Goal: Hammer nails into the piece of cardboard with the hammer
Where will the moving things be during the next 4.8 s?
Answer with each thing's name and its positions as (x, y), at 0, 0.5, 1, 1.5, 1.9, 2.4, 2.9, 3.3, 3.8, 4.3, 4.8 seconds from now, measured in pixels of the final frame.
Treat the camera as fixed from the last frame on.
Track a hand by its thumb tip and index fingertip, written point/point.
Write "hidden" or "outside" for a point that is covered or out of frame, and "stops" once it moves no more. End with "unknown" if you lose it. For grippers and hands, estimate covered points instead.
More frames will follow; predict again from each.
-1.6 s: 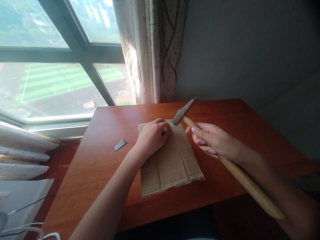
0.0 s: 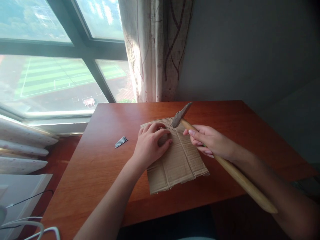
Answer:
wooden-handled hammer: (204, 141) (205, 132) (236, 110) (240, 111) (241, 109) stops
small steel nail: hidden hidden hidden hidden hidden (123, 141) (129, 136) (171, 124) stops
left hand: (170, 140)/(170, 135) (169, 140)/(170, 135) (169, 140)/(170, 135) (166, 133)/(167, 128) (124, 140)/(123, 142) (126, 142)/(123, 145) (129, 137)/(128, 138) (169, 126)/(170, 125) (169, 127)/(170, 127) stops
right hand: (187, 131)/(186, 136) (193, 124)/(191, 130) (229, 104)/(228, 118) (235, 107)/(230, 122) (237, 105)/(232, 121) stops

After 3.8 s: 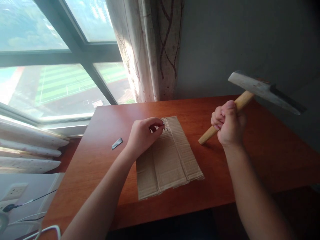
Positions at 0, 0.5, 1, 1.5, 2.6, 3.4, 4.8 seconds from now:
wooden-handled hammer: (238, 105) (238, 105) (238, 105) (209, 112) (190, 124) (193, 123) (188, 129)
left hand: (161, 128)/(163, 128) (161, 128)/(162, 128) (161, 129)/(163, 129) (161, 129)/(163, 129) (162, 130)/(164, 129) (161, 132)/(162, 130) (161, 135)/(161, 130)
right hand: (231, 101)/(228, 120) (230, 102)/(228, 119) (230, 100)/(227, 118) (201, 111)/(207, 121) (176, 124)/(194, 133) (178, 122)/(196, 132) (175, 129)/(189, 137)

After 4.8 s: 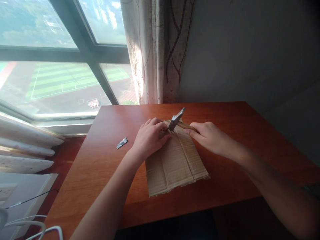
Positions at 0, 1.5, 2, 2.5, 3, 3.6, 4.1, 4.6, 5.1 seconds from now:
wooden-handled hammer: (196, 131) (241, 114) (243, 114) (245, 114) (246, 114) stops
small steel nail: hidden hidden hidden hidden (126, 143) (148, 126) (170, 126) stops
left hand: (168, 135)/(168, 131) (133, 130)/(133, 132) (126, 144)/(123, 147) (126, 144)/(123, 146) (126, 144)/(124, 147) (148, 130)/(147, 129) (169, 129)/(168, 129) stops
right hand: (184, 130)/(196, 138) (233, 112)/(232, 126) (236, 112)/(235, 126) (237, 112)/(234, 125) (238, 112)/(236, 126) (240, 112)/(236, 126) stops

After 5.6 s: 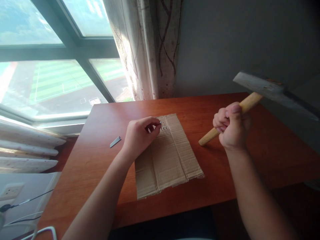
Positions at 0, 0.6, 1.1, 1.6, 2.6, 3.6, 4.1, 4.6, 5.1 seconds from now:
wooden-handled hammer: (243, 106) (243, 106) (206, 116) (189, 122) (189, 120) (190, 121) (187, 124) (183, 128) (205, 110)
right hand: (236, 104)/(233, 120) (234, 105)/(233, 120) (195, 113)/(203, 124) (175, 121)/(189, 132) (174, 113)/(190, 128) (176, 114)/(190, 129) (172, 119)/(187, 132) (170, 124)/(186, 135) (188, 110)/(202, 117)

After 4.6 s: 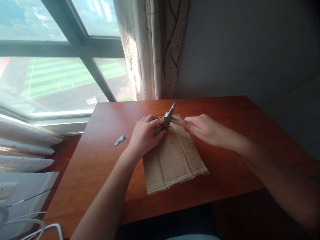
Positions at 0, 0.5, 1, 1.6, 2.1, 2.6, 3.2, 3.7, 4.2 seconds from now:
wooden-handled hammer: (191, 127) (212, 110) (237, 110) (243, 114) stops
small steel nail: hidden hidden hidden hidden hidden hidden (121, 140) (117, 142) (106, 146)
left hand: (164, 131)/(165, 126) (165, 131)/(164, 127) (165, 131)/(164, 127) (153, 123)/(154, 118) (122, 140)/(120, 142) (122, 140)/(121, 142) (122, 141)/(120, 143) (119, 140)/(118, 142) (107, 148)/(109, 146)
right hand: (179, 122)/(193, 133) (197, 109)/(209, 117) (224, 103)/(227, 120) (230, 107)/(232, 126) (250, 112)/(230, 124) (262, 114)/(230, 122) (259, 113)/(230, 122) stops

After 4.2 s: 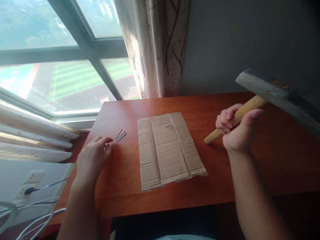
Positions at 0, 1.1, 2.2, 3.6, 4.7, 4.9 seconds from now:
wooden-handled hammer: (246, 110) (247, 110) (242, 110) (191, 115) (189, 118) (189, 117)
small steel nail: (110, 142) (119, 140) (163, 122) (163, 124) stops
left hand: (110, 144)/(112, 143) (119, 143)/(118, 142) (161, 124)/(161, 123) (161, 126)/(163, 125) stops
right hand: (263, 109)/(231, 120) (265, 109)/(231, 121) (254, 110)/(228, 121) (179, 113)/(198, 123) (173, 117)/(195, 126) (175, 113)/(197, 125)

